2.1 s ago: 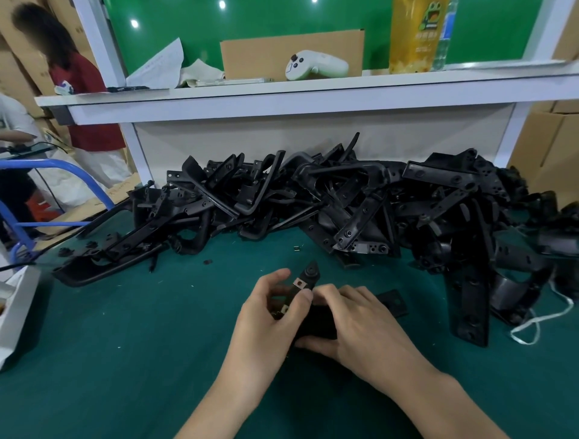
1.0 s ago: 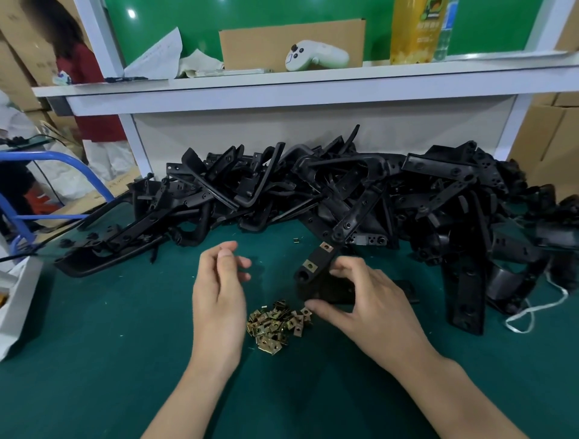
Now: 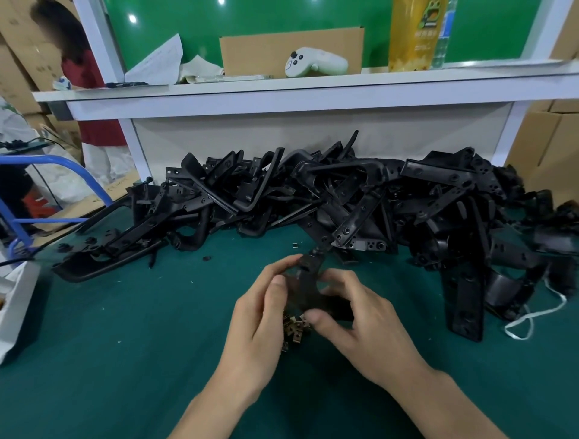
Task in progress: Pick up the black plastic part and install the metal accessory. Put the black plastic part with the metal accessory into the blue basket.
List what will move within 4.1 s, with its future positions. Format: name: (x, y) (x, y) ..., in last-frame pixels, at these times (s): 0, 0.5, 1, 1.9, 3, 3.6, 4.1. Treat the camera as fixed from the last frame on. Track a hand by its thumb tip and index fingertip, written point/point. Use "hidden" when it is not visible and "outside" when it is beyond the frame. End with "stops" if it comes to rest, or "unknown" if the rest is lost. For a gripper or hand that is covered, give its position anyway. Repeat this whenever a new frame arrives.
black plastic bracket: (318, 297) (342, 278) (319, 268) (311, 261) (410, 329) hidden hidden
left hand: (278, 275)/(306, 258) (288, 275)/(291, 256) (266, 263)/(270, 244) (296, 290)/(296, 266) (415, 372)/(415, 350) unknown
right hand: (309, 315)/(315, 279) (369, 253)/(309, 277) (342, 264)/(320, 251) (316, 297)/(313, 261) (480, 300)/(431, 328) unknown

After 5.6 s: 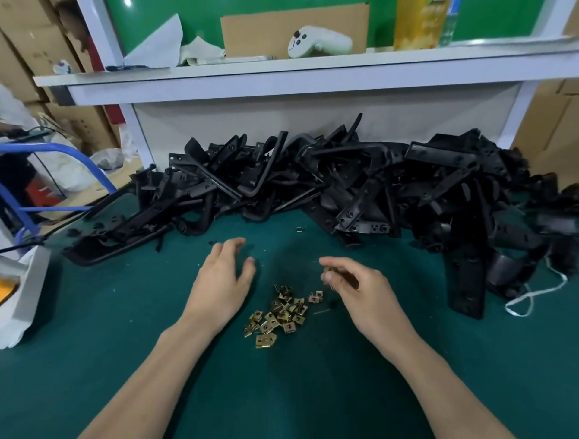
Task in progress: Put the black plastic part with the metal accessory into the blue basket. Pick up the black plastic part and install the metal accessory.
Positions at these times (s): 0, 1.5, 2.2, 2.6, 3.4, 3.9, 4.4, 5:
small brass clip nut: hidden hidden hidden hidden hidden (315, 271) (312, 261) (305, 254)
left hand: (251, 258)/(242, 239) (327, 291)/(312, 250) (327, 299)/(329, 286) (325, 303)/(323, 295) (321, 292)/(329, 280) (317, 281)/(321, 270) (311, 262)/(317, 250) (298, 256)/(309, 256)
right hand: (326, 274)/(317, 260) (354, 248)/(353, 240) (350, 249)/(354, 243) (347, 252)/(352, 245) (348, 253)/(354, 248) (346, 255)/(350, 248) (347, 254)/(348, 238) (345, 257)/(343, 239)

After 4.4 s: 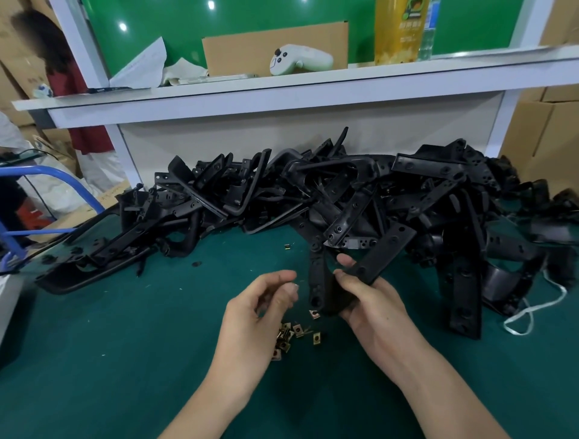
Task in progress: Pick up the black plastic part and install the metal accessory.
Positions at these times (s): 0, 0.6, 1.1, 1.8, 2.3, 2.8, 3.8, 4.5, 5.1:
small brass clip nut: (294, 286) (286, 278) (284, 279) (285, 279) (269, 272) (272, 272) (261, 270) (280, 277) (270, 281)
left hand: (292, 287)/(299, 273) (279, 280)/(291, 280) (278, 279)/(292, 286) (285, 285)/(287, 279) (266, 276)/(280, 270) (271, 278)/(279, 267) (265, 276)/(266, 262) (277, 283)/(289, 271) (271, 289)/(285, 270)
right hand: (334, 274)/(335, 257) (332, 278)/(329, 258) (331, 280)/(328, 261) (331, 281)/(327, 263) (331, 280)/(327, 261) (328, 279)/(326, 261) (322, 283)/(322, 263) stops

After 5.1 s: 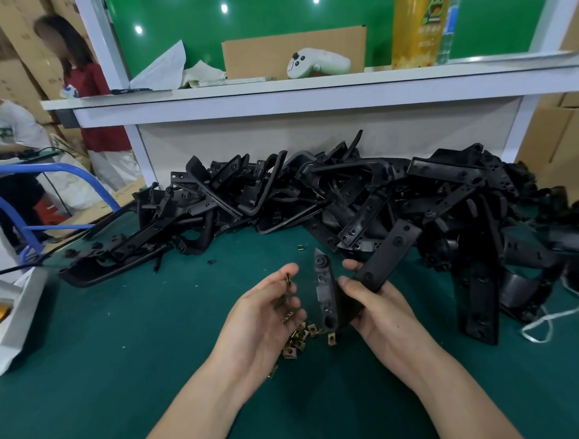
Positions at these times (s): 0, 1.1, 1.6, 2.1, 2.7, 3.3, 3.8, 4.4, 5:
black plastic bracket: (351, 286) (347, 291) (345, 292) (343, 292) (347, 290) (359, 283) (367, 282) stops
small brass clip nut: (288, 280) (305, 283) (308, 287) (310, 288) (316, 282) (330, 271) (340, 266) stops
small brass clip nut: (332, 339) (332, 339) (332, 339) (332, 339) (332, 339) (332, 339) (325, 316) (316, 286) (318, 290)
left hand: (289, 287)/(302, 269) (301, 284)/(313, 281) (303, 287)/(316, 283) (306, 287)/(320, 283) (301, 287)/(322, 284) (300, 290)/(306, 276) (349, 339)/(342, 318) (315, 294)/(325, 278) (318, 299)/(332, 276)
right hand: (337, 283)/(338, 263) (336, 287)/(334, 265) (334, 288)/(332, 266) (333, 289)/(331, 267) (336, 287)/(333, 265) (345, 281)/(341, 262) (355, 278)/(353, 260) stops

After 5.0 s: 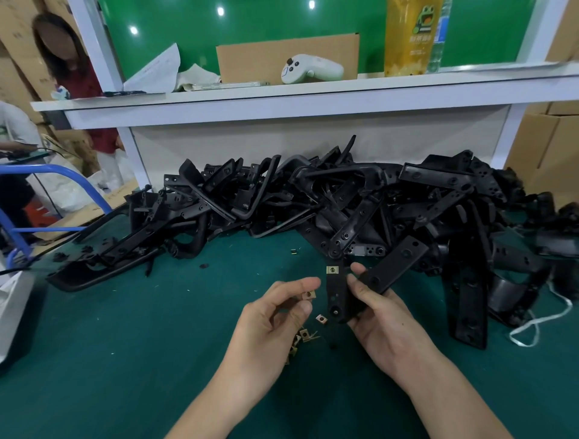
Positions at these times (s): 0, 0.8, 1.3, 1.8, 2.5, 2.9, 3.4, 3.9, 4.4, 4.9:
small brass clip nut: (309, 295) (293, 282) (278, 287) (274, 289) (288, 287) (270, 286) (291, 284) (299, 288) (295, 285) (284, 285)
left hand: (310, 304)/(324, 282) (287, 288)/(303, 278) (278, 282)/(286, 279) (266, 285)/(283, 279) (281, 289)/(292, 277) (270, 294)/(282, 281) (284, 288)/(292, 280) (296, 299)/(303, 286) (291, 294)/(299, 284) (287, 292)/(295, 279)

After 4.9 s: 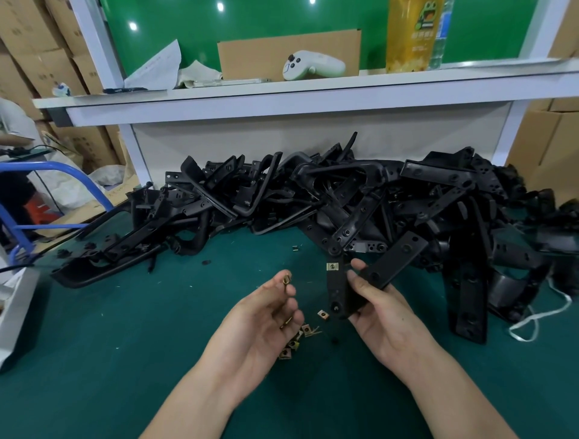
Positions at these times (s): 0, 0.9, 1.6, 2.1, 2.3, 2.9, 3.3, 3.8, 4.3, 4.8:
small brass clip nut: (332, 266) (332, 267) (330, 268) (327, 270) (326, 270) (324, 271) (322, 272) (326, 265) (326, 265) (317, 268)
small brass clip nut: (286, 281) (304, 289) (318, 299) (319, 299) (319, 301) (319, 301) (319, 303) (320, 295) (315, 293) (307, 297)
left hand: (289, 288)/(297, 275) (295, 292)/(308, 283) (311, 301)/(321, 293) (314, 301)/(325, 291) (315, 301)/(324, 290) (315, 302)/(321, 293) (314, 304)/(319, 298) (318, 298)/(321, 286) (341, 302)/(341, 307) (335, 301)/(324, 323)
right hand: (347, 280)/(344, 261) (347, 280)/(344, 260) (345, 279)/(342, 261) (342, 281)/(339, 261) (342, 280)/(339, 261) (342, 279)/(344, 264) (340, 280)/(342, 266) (342, 278)/(343, 265) (342, 276)/(349, 266) (334, 277)/(340, 269)

